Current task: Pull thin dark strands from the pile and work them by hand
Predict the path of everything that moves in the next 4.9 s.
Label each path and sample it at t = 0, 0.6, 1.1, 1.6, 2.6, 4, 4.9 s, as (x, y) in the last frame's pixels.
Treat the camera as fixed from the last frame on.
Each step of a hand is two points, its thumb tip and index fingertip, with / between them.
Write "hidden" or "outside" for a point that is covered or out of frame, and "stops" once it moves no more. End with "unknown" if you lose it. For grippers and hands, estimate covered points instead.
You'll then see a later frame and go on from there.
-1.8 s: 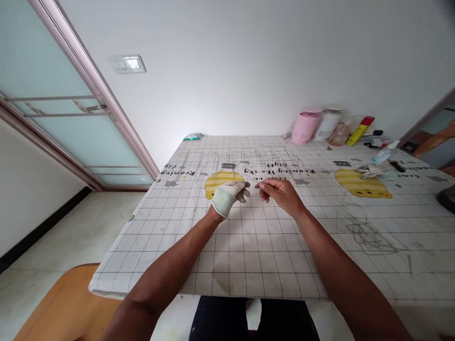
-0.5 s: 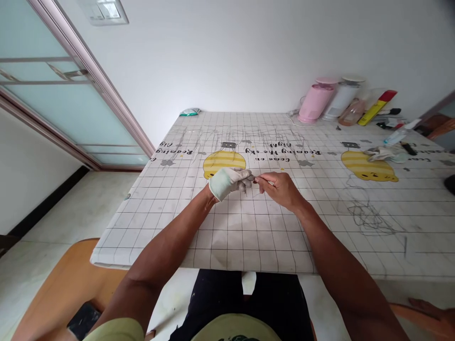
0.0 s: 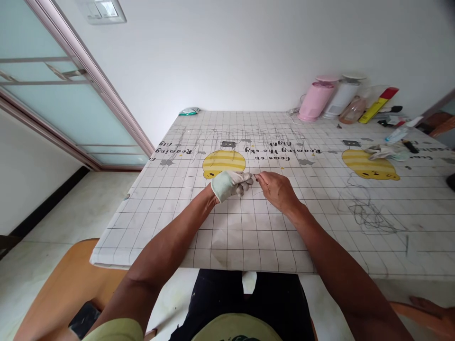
thin dark wire strand: (254, 175) (252, 176) (250, 175) (249, 175) (244, 180) (251, 184) (270, 177)
left hand: (258, 172)/(251, 182) (254, 174)/(247, 184) (251, 170)/(246, 179) (247, 167)/(244, 175) (237, 171)/(237, 177) (244, 188)/(245, 188) (270, 196)/(263, 200)
right hand: (256, 177)/(265, 189) (256, 177)/(255, 181) (257, 175)/(252, 177) (265, 174)/(255, 179) (255, 185)/(248, 185) (255, 178)/(252, 184) (275, 162)/(270, 165)

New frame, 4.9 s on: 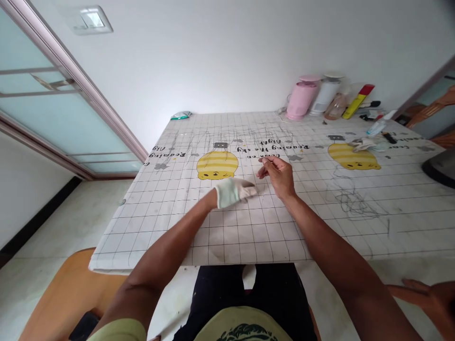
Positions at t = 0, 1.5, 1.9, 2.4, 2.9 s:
thin dark wire strand: (260, 173) (242, 175) (216, 190) (183, 183) (159, 173)
left hand: (261, 191)/(255, 195) (234, 176)/(233, 172) (206, 184)/(208, 188) (145, 199)/(145, 191) (145, 214)/(148, 204)
right hand: (263, 158)/(260, 162) (244, 173)/(243, 177) (218, 193)/(219, 196) (182, 185)/(188, 190) (162, 164)/(162, 163)

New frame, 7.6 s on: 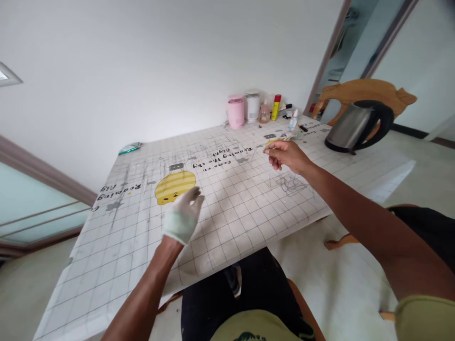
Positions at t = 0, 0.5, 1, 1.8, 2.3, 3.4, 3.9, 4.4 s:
thin dark wire strand: (260, 152) (239, 165) (229, 173) (226, 174) (244, 165) (212, 176) (207, 180) (207, 182)
left hand: (201, 196)/(200, 189) (232, 180)/(234, 177) (225, 176)/(228, 179) (217, 178)/(220, 181) (240, 188)/(243, 193) (206, 180)/(213, 174) (200, 193)/(207, 184) (202, 190)/(209, 185)
right hand: (261, 151)/(266, 153) (239, 160)/(243, 162) (229, 167)/(234, 169) (231, 169)/(234, 172) (247, 153)/(250, 156) (210, 178)/(222, 187) (207, 181)/(222, 189) (205, 183)/(221, 189)

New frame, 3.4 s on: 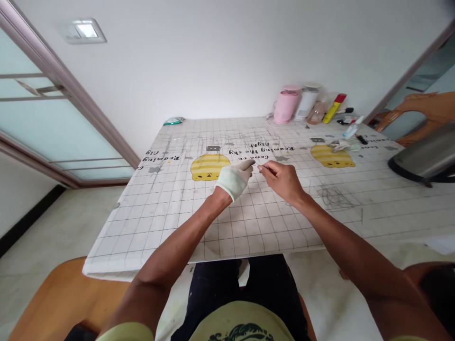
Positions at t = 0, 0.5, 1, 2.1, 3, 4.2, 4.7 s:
thin dark wire strand: (257, 166) (250, 168) (250, 170) (240, 179) (240, 193) (251, 198) (227, 194)
left hand: (249, 168)/(255, 164) (239, 179)/(246, 173) (242, 177)/(248, 174) (232, 173)/(236, 178) (230, 187)/(231, 192) (217, 171)/(224, 180) (180, 204)/(186, 204)
right hand: (258, 167)/(266, 180) (251, 169)/(264, 182) (251, 170)/(264, 182) (249, 184)/(242, 184) (250, 206)/(244, 199) (258, 199)/(253, 202) (229, 193)/(230, 197)

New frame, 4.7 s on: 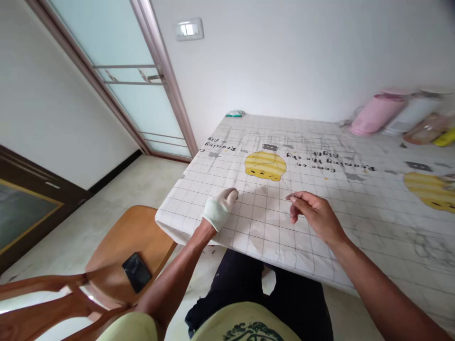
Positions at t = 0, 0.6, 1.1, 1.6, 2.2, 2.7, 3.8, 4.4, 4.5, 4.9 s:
thin dark wire strand: (286, 197) (238, 170) (229, 168) hidden hidden hidden hidden hidden hidden hidden
thin dark wire strand: hidden hidden hidden hidden hidden (369, 227) (335, 205) (327, 203) (326, 204) (332, 200)
left hand: (235, 192)/(238, 192) (227, 202)/(231, 196) (225, 201)/(231, 199) (223, 200)/(228, 195) (224, 198)/(224, 195) (224, 198)/(224, 194) (345, 197)/(330, 205) (331, 202)/(316, 214) (332, 204)/(318, 215) (327, 188)/(321, 209)
right hand: (291, 197)/(287, 200) (240, 167)/(241, 168) (232, 161)/(234, 159) (231, 170)/(232, 173) (365, 230)/(360, 236) (375, 235)/(368, 243) (336, 209)/(334, 215) (333, 208)/(337, 225) (332, 207)/(335, 223) (336, 205)/(338, 217)

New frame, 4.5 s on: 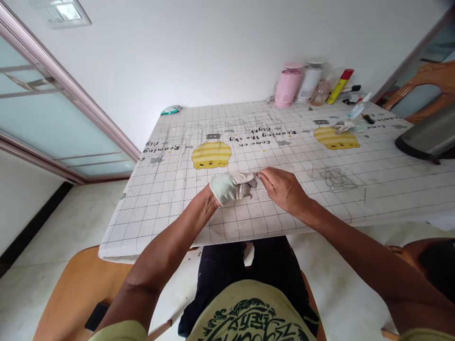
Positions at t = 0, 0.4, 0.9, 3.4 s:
left hand: (258, 172)/(254, 185) (252, 160)/(257, 179) (250, 169)/(255, 170) (230, 186)/(227, 172)
right hand: (260, 175)/(267, 187) (263, 172)/(269, 181) (265, 170)/(261, 177) (258, 177)/(255, 181)

